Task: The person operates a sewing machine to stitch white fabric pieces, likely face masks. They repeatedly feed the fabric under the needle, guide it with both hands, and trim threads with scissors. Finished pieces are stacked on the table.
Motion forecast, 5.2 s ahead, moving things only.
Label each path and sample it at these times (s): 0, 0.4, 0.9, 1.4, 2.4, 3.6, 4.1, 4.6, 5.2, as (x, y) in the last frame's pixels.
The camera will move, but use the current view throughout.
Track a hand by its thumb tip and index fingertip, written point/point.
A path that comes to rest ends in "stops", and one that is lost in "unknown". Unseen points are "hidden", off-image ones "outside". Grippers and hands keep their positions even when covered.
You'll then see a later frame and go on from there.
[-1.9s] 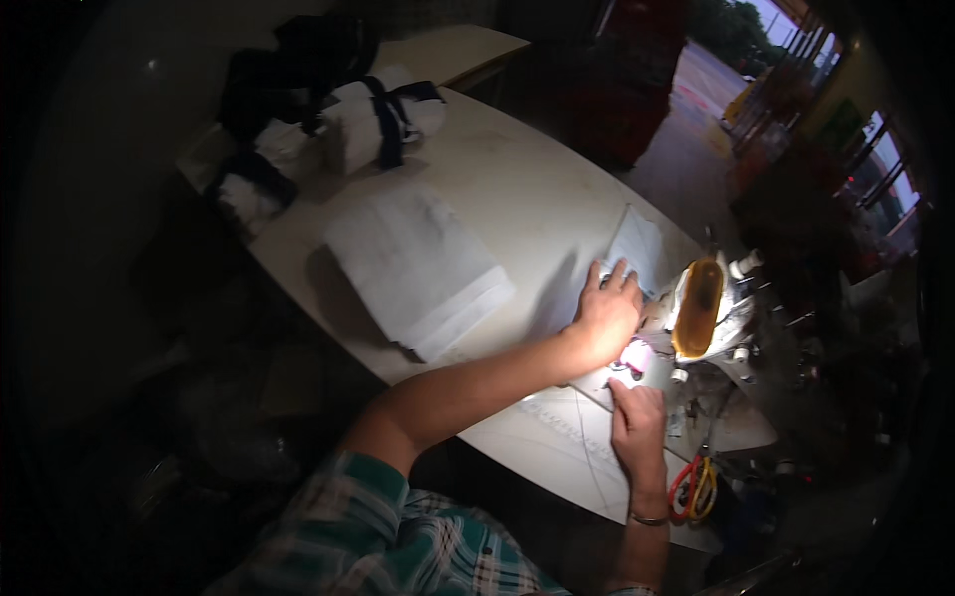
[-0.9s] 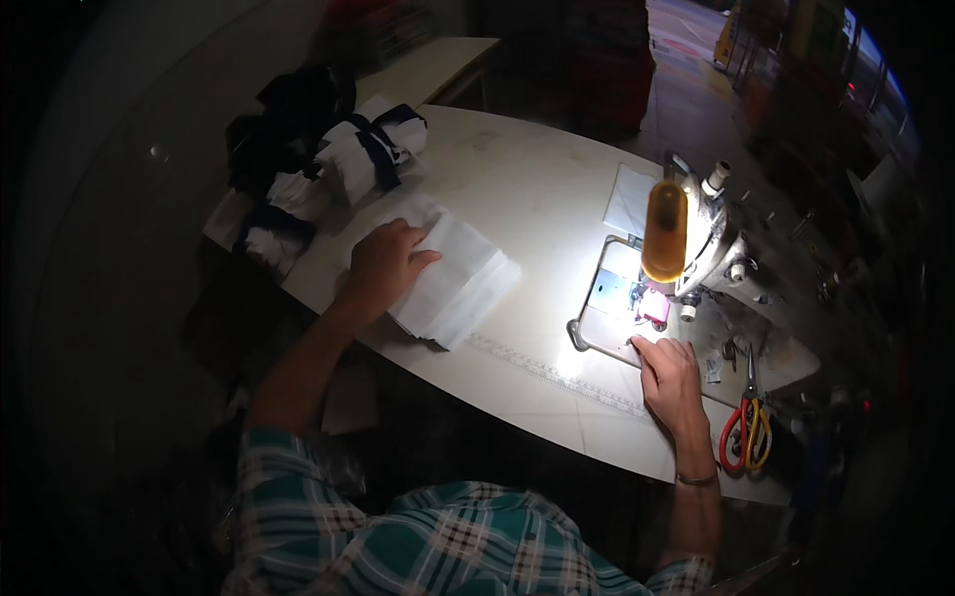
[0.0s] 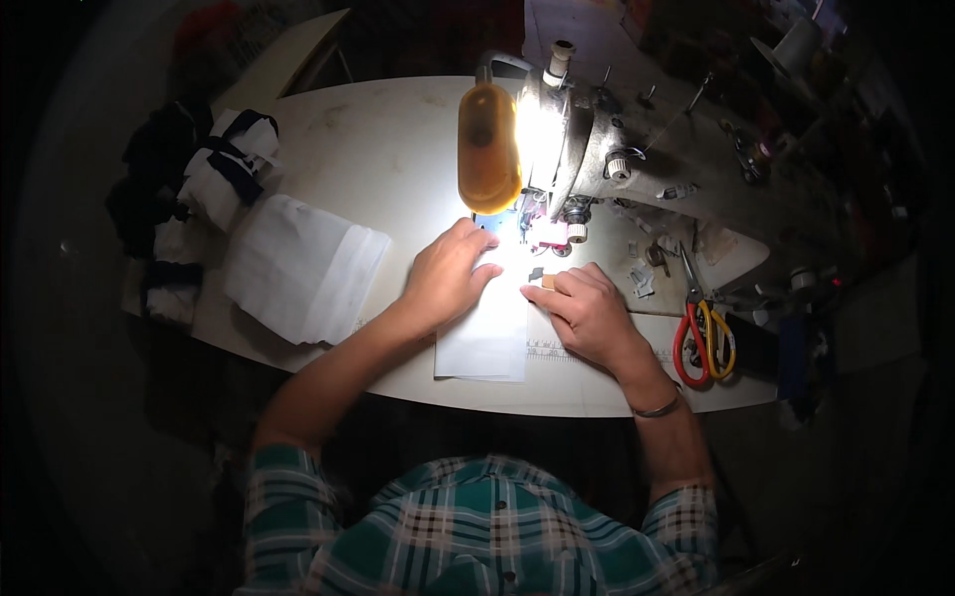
white fabric piece: (485, 316) (478, 317) (484, 314) (484, 315) (502, 305) (492, 256) (491, 244) (486, 227) (488, 206)
left hand: (493, 266)/(491, 244) (492, 265)/(487, 262) (514, 256)/(504, 253) (515, 257)/(508, 254) (508, 279)/(519, 255) (508, 292)/(516, 282) (509, 299)/(511, 292) (506, 290)/(513, 276) (507, 272)/(511, 253)
right hand: (546, 303)/(526, 294) (543, 306)/(524, 295) (544, 308)/(528, 297) (548, 299)/(525, 279) (551, 284)/(530, 259) (554, 283)/(532, 262) (554, 286)/(531, 265) (549, 293)/(530, 277) (551, 283)/(532, 259)

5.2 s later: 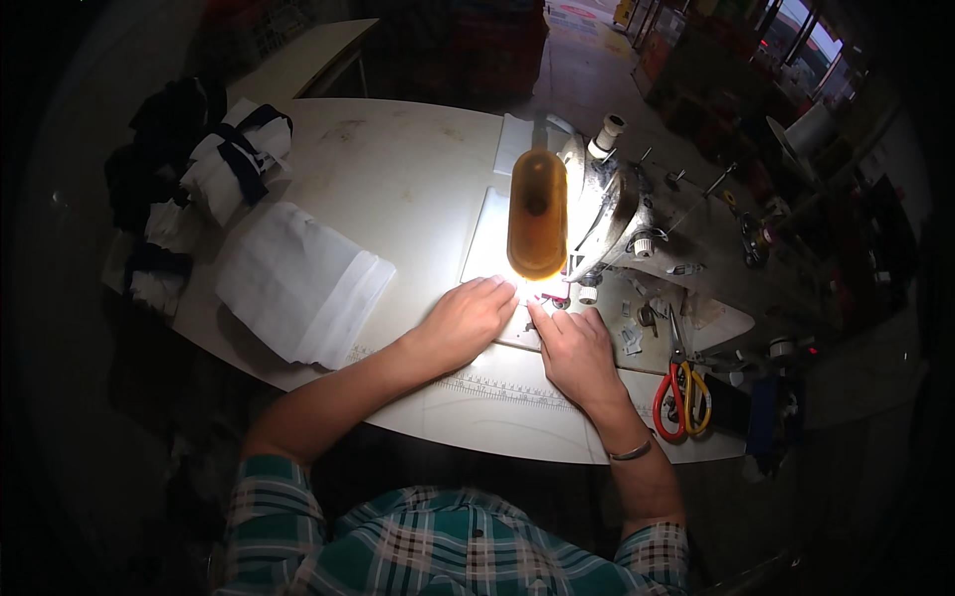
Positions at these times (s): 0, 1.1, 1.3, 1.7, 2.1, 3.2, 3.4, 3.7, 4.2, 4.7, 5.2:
white fabric piece: (495, 250) (517, 203) (518, 191) (513, 181) (513, 181) hidden hidden hidden hidden hidden hidden
white fabric piece: (294, 282) (294, 282) (294, 282) (294, 282) (307, 276) (490, 356) (486, 358) (474, 356) stops
left hand: (503, 316)/(509, 297) (517, 270)/(520, 259) (529, 243)/(531, 231) (369, 261)/(382, 228) (253, 252)/(246, 248) (492, 317)/(497, 285) (502, 315)/(496, 292) (483, 303)/(487, 298) (487, 313)/(486, 300) (500, 313)/(493, 299) (507, 311)/(501, 303)
right hand: (544, 331)/(529, 306) (552, 337)/(539, 311) (556, 336)/(541, 312) (562, 335)/(546, 313) (555, 331)/(540, 308) (553, 334)/(544, 318) (545, 344)/(527, 330) (536, 348)/(517, 336) stops

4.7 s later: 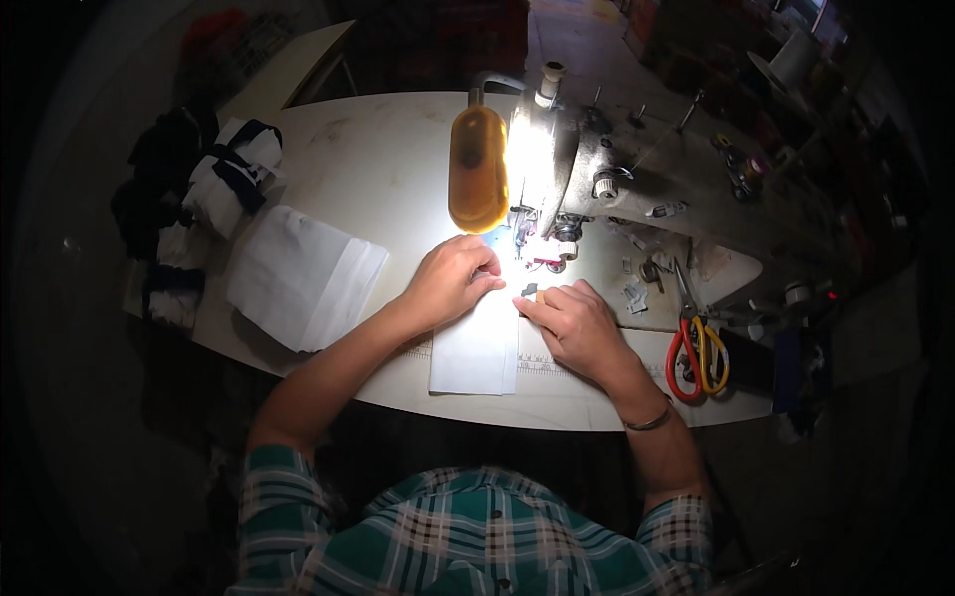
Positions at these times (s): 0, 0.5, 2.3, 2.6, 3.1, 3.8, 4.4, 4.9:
white fabric piece: (476, 331) (480, 328) (486, 318) (491, 312) (482, 286) (482, 286) (480, 282) (483, 267)
left hand: (499, 284)/(490, 272) (504, 281)/(498, 275) (500, 297)/(514, 273) (502, 291)/(514, 268) (507, 304)/(509, 295) (498, 346)/(508, 334) (489, 352)/(506, 338) (491, 346)/(506, 330)
right hand: (535, 315)/(516, 305) (535, 318)/(518, 306) (543, 301)/(524, 279) (546, 297)/(525, 273) (546, 299)/(527, 276) (546, 308)/(524, 291) (542, 309)/(519, 292) (539, 312)/(518, 296)

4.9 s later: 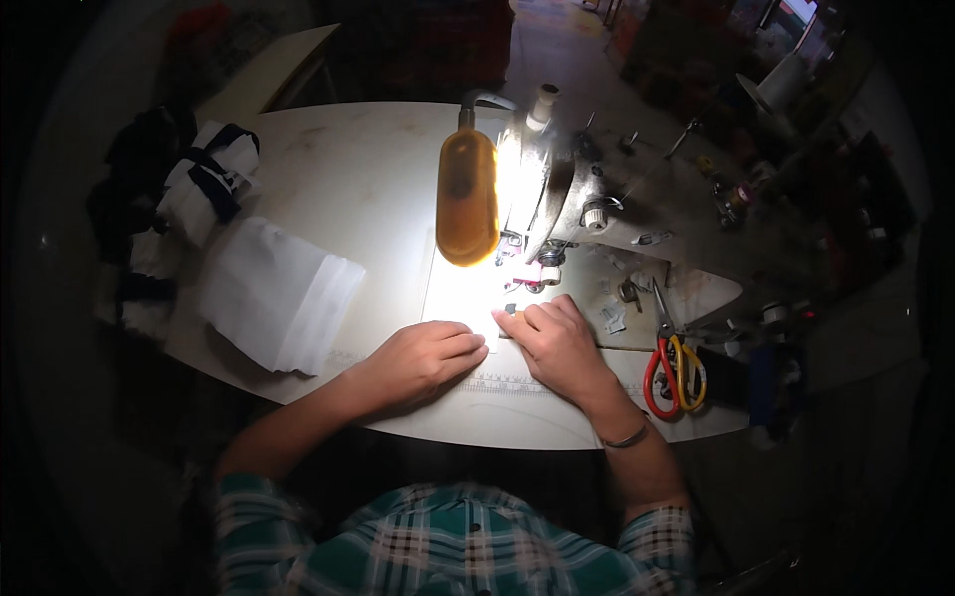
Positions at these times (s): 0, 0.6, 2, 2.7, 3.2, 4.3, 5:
white fabric piece: (463, 288) (462, 276) (452, 233) (482, 175) (480, 168) hidden hidden
white fabric piece: (273, 292) (273, 292) (273, 292) (273, 292) (283, 282) (447, 344) (450, 346)
left hand: (468, 366)/(484, 350) (475, 338)/(489, 320) (468, 283)/(487, 262) (489, 232)/(497, 211) (230, 272)/(227, 253) (414, 327)/(401, 313) (463, 310)/(451, 291)
right hand: (517, 332)/(495, 315) (515, 333)/(499, 318) (527, 321)/(508, 297) (535, 319)/(518, 298) (538, 318)/(519, 296) (527, 321)/(510, 300) (510, 335)/(488, 321)

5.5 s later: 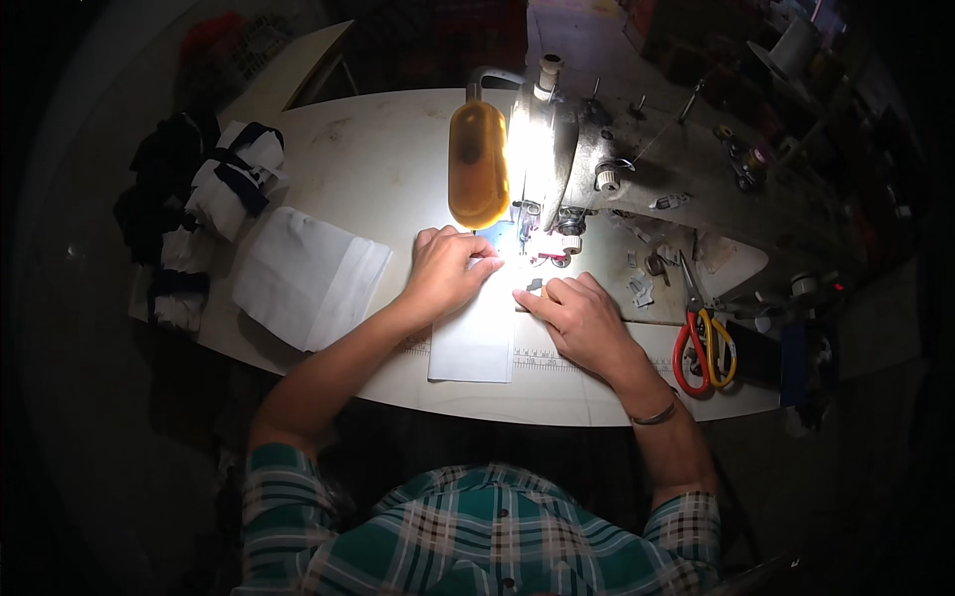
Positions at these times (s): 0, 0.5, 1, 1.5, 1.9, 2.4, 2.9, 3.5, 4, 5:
white fabric piece: (473, 317) (473, 316) (491, 314) (492, 303) (486, 284) (484, 269) (484, 253) (480, 232) (478, 215) (496, 175)
left hand: (498, 264)/(488, 264) (499, 264)/(487, 263) (504, 299)/(518, 277) (511, 294)/(517, 280) (509, 317)/(514, 307) (509, 317)/(509, 311) (505, 312)/(509, 302) (504, 294)/(511, 277) (505, 276)/(510, 259) (519, 227)/(523, 218)
right hand: (535, 310)/(516, 296) (544, 307)/(516, 290) (547, 301)/(526, 283) (556, 294)/(532, 279) (556, 295)/(533, 279) (558, 296)/(533, 278) (540, 310)/(524, 299) (548, 297)/(530, 280) (555, 294)/(532, 269) (561, 297)/(542, 274)

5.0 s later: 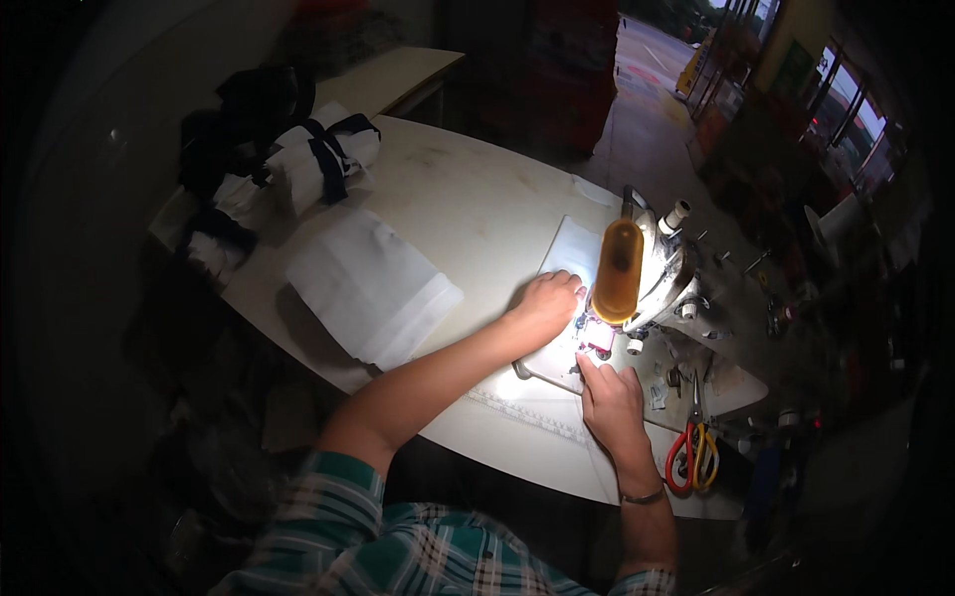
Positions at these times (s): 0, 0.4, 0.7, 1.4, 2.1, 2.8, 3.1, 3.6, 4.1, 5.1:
white fabric piece: (573, 262) (577, 241) (578, 240) (578, 240) (578, 240) (578, 240) hidden hidden hidden hidden
white fabric piece: (366, 283) (366, 283) (366, 283) (372, 275) (368, 279) (534, 375) (516, 374) (512, 383) (510, 386) (514, 392)
left hand: (567, 311)/(573, 303) (584, 284)/(593, 257) (555, 301)/(558, 263) (344, 252)/(338, 242) (379, 267)/(363, 254) (541, 350)/(550, 324) (533, 340)/(527, 324) (536, 341)/(537, 336) (550, 343)/(547, 341) (532, 382)/(548, 365)
right hand: (587, 382)/(578, 358) (590, 383)/(580, 358) (592, 384)/(582, 360) (593, 381)/(585, 355) (591, 380)/(582, 356) (594, 380)/(583, 359) (581, 386)/(564, 371) (575, 385)/(564, 367) (567, 389)/(554, 375) (569, 385)/(559, 368)

